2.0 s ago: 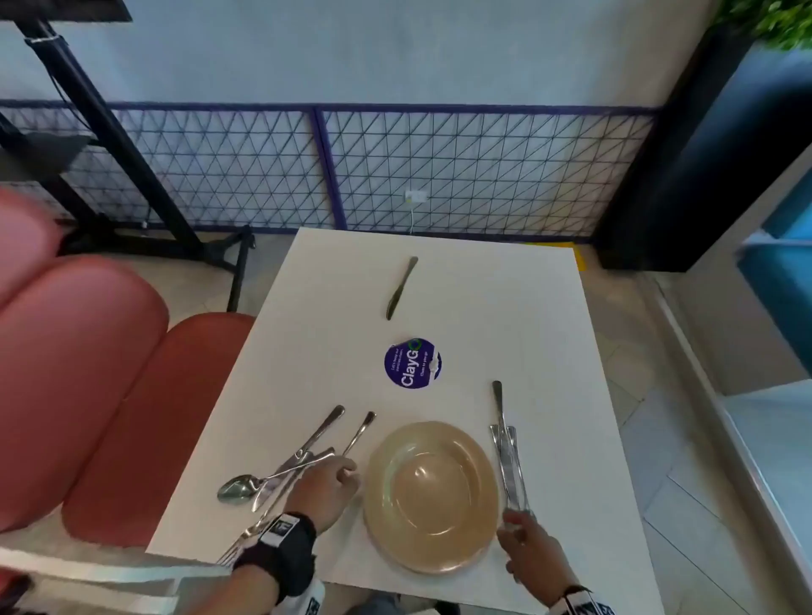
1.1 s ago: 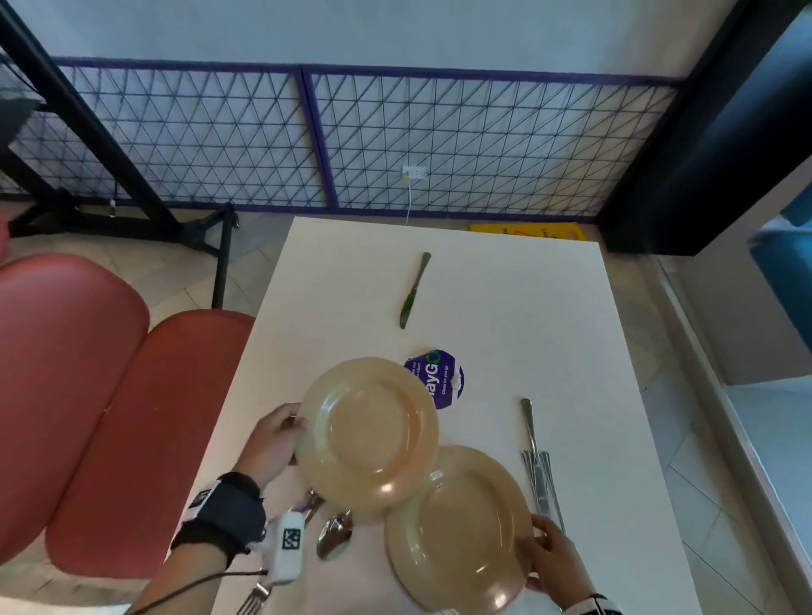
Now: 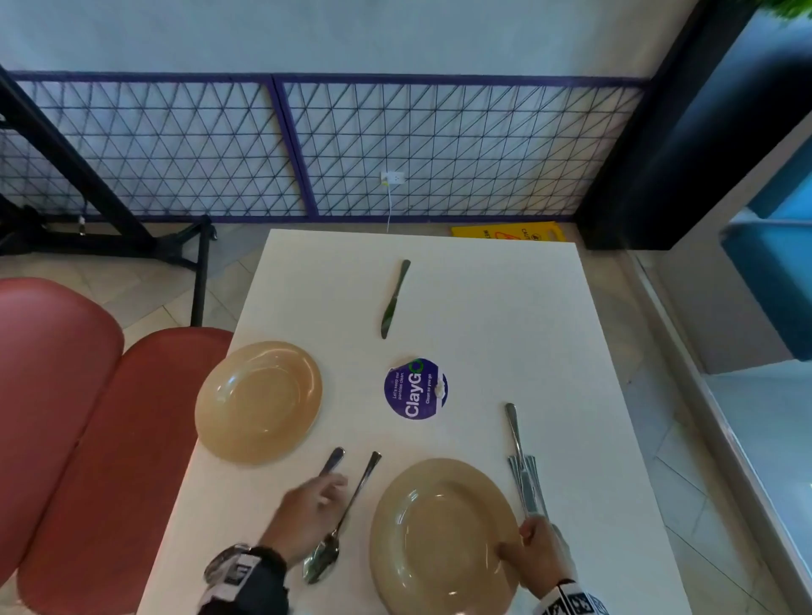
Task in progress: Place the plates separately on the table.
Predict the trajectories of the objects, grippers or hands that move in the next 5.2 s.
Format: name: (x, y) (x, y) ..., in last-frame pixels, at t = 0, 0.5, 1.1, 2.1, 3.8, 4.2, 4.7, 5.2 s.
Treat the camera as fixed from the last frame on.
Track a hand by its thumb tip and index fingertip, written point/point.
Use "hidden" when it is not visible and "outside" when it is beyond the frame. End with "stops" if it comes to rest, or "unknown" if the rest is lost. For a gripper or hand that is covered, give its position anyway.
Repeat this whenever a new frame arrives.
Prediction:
tan plate: (445, 539) (456, 535) (450, 495) (505, 482) (472, 391) (426, 272) (418, 267) (416, 267)
tan plate: hidden hidden hidden hidden (519, 473) (572, 425) (584, 408) (592, 419)
steel table knife: (395, 299) (395, 299) (395, 299) (394, 298) (390, 422) stops
left hand: (343, 496)/(350, 486) (382, 515)/(391, 513) (402, 450)/(412, 444) (383, 320)/(385, 319) (412, 373)/(422, 361) (393, 292)/(400, 286) (387, 293)/(392, 293) (407, 419)/(415, 420)
right hand: (496, 553)/(517, 539) (521, 542)/(527, 530) (519, 490)/(506, 479) (565, 476)/(553, 465) (571, 479)/(559, 477) (600, 473)/(601, 450) (615, 461)/(612, 435) (624, 479)/(624, 455)

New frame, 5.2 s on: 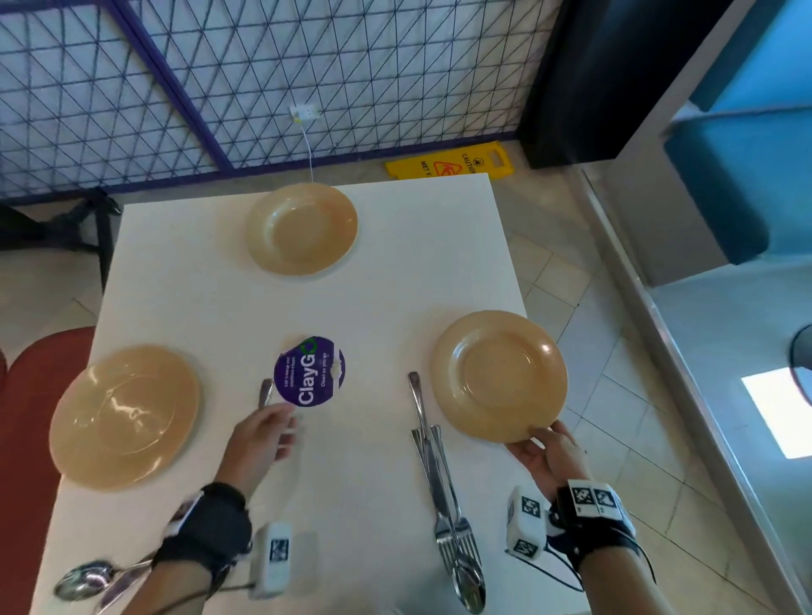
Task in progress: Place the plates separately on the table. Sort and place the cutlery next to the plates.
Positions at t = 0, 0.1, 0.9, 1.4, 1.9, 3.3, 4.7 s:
steel table knife: (264, 396) (264, 396) (264, 396) (264, 396) (227, 456) (256, 525) outside
steel table knife: hidden hidden (198, 526) (198, 526) (198, 526) (198, 526) (181, 552)
steel spoon: (121, 571) (121, 571) (121, 571) (143, 559) (88, 547) (135, 505) (135, 511)
left hand: (285, 415)/(297, 412) (287, 454)/(301, 449) (145, 559)/(154, 547) (68, 604)/(71, 599) outside/(0, 569) (167, 521)/(181, 485) outside
right hand: (526, 436)/(530, 409) (525, 438)/(527, 412) (431, 483)/(428, 486) (254, 467)/(256, 472) (231, 436)/(259, 450) (282, 539)/(279, 523) (169, 574)/(148, 556)

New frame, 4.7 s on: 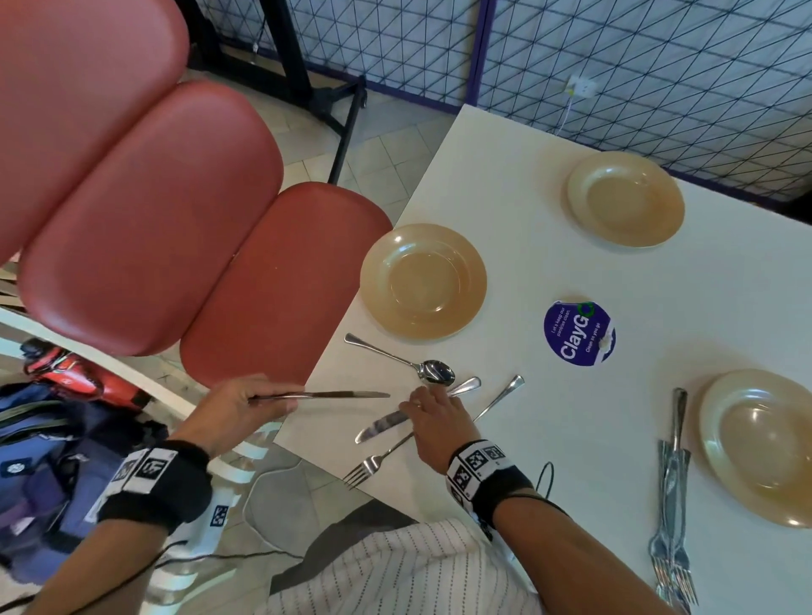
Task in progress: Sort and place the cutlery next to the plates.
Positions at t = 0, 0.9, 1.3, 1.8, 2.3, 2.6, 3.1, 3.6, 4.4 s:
steel table knife: (317, 396) (383, 389) stops
steel table knife: (409, 413) (487, 451) stops
steel fork: (391, 451) (391, 451) (391, 451) (391, 451) (448, 469) (414, 472) (381, 443) hidden hidden
left hand: (296, 406)/(304, 390) (362, 386)/(374, 379) (364, 385)/(376, 377) (393, 396)/(399, 382) (432, 491)/(427, 470) (392, 510)/(393, 495) (377, 433)/(380, 433) unknown
right hand: (422, 428)/(403, 402) (486, 495)/(469, 467) (487, 494)/(471, 468) (505, 457)/(495, 443) (560, 539)/(549, 537) (582, 566)/(580, 580) (601, 583)/(600, 592) unknown

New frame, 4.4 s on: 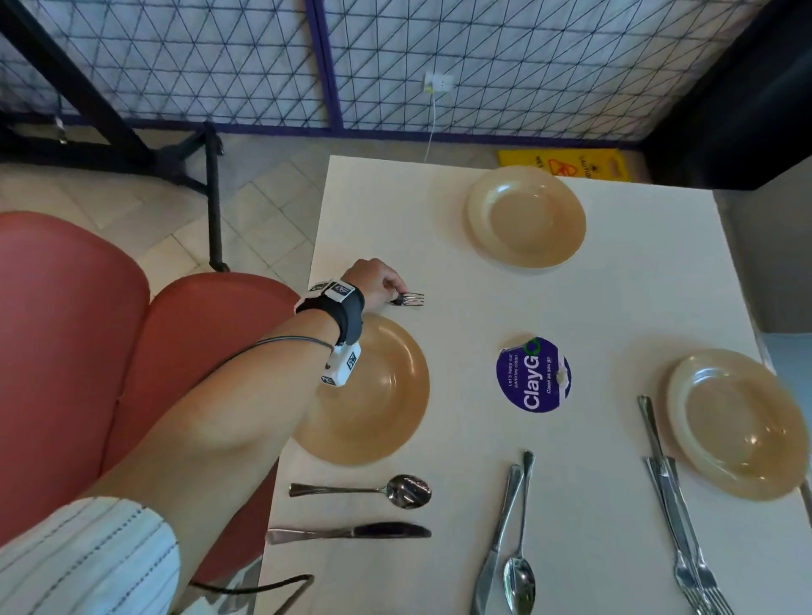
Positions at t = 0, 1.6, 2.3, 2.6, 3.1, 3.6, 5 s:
steel table knife: (496, 543) (496, 543) (487, 544) (474, 516) (452, 293) (396, 195) (414, 204)
steel spoon: (523, 535) (523, 535) (526, 534) (524, 534) (517, 325) (448, 193) (437, 206)

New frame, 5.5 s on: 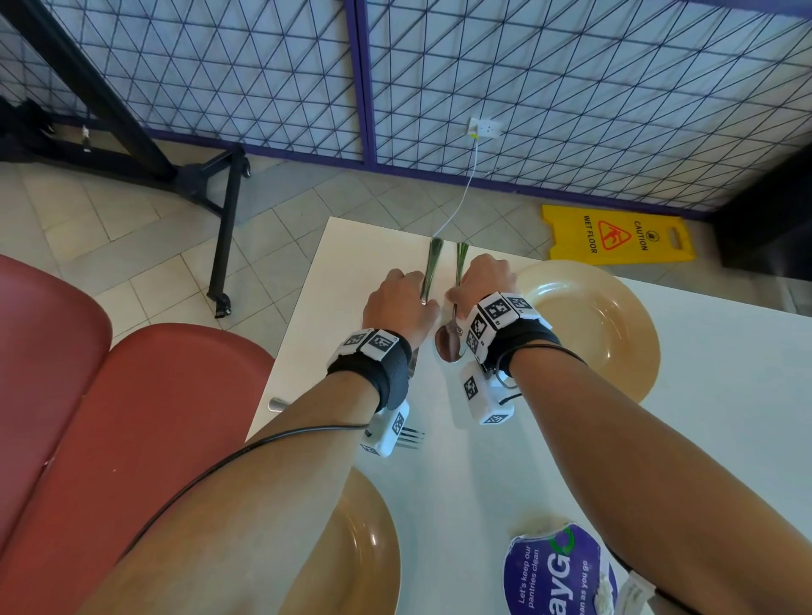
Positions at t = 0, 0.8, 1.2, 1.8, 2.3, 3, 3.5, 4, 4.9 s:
left hand: (432, 300)/(422, 298) (466, 399)/(467, 368) outside outside outside outside unknown

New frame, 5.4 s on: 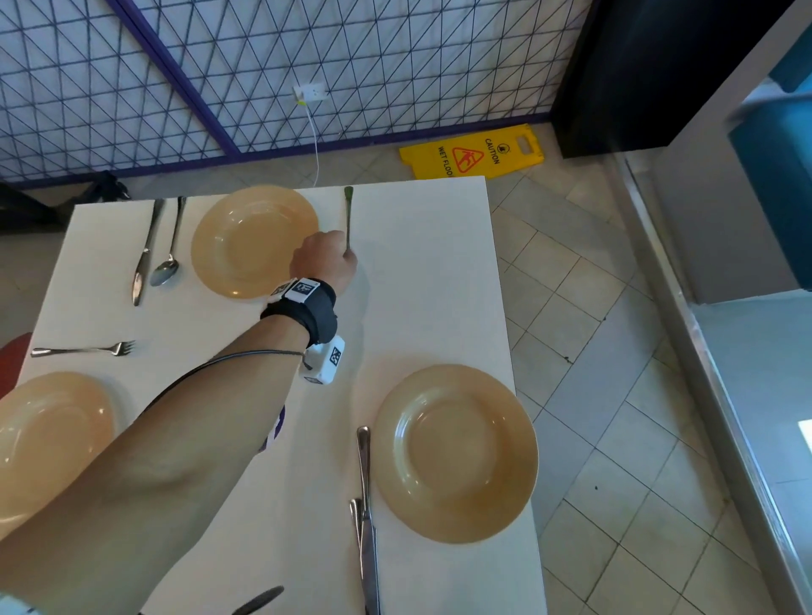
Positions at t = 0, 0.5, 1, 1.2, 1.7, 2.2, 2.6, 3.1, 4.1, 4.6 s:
steel table knife: (367, 517) (367, 517) (365, 516) (352, 530) (275, 527) (301, 418) (347, 339) (388, 314) (433, 321) (442, 319)
steel spoon: outside outside outside outside outside (398, 444) (413, 359) (441, 346) (446, 348) (451, 349)

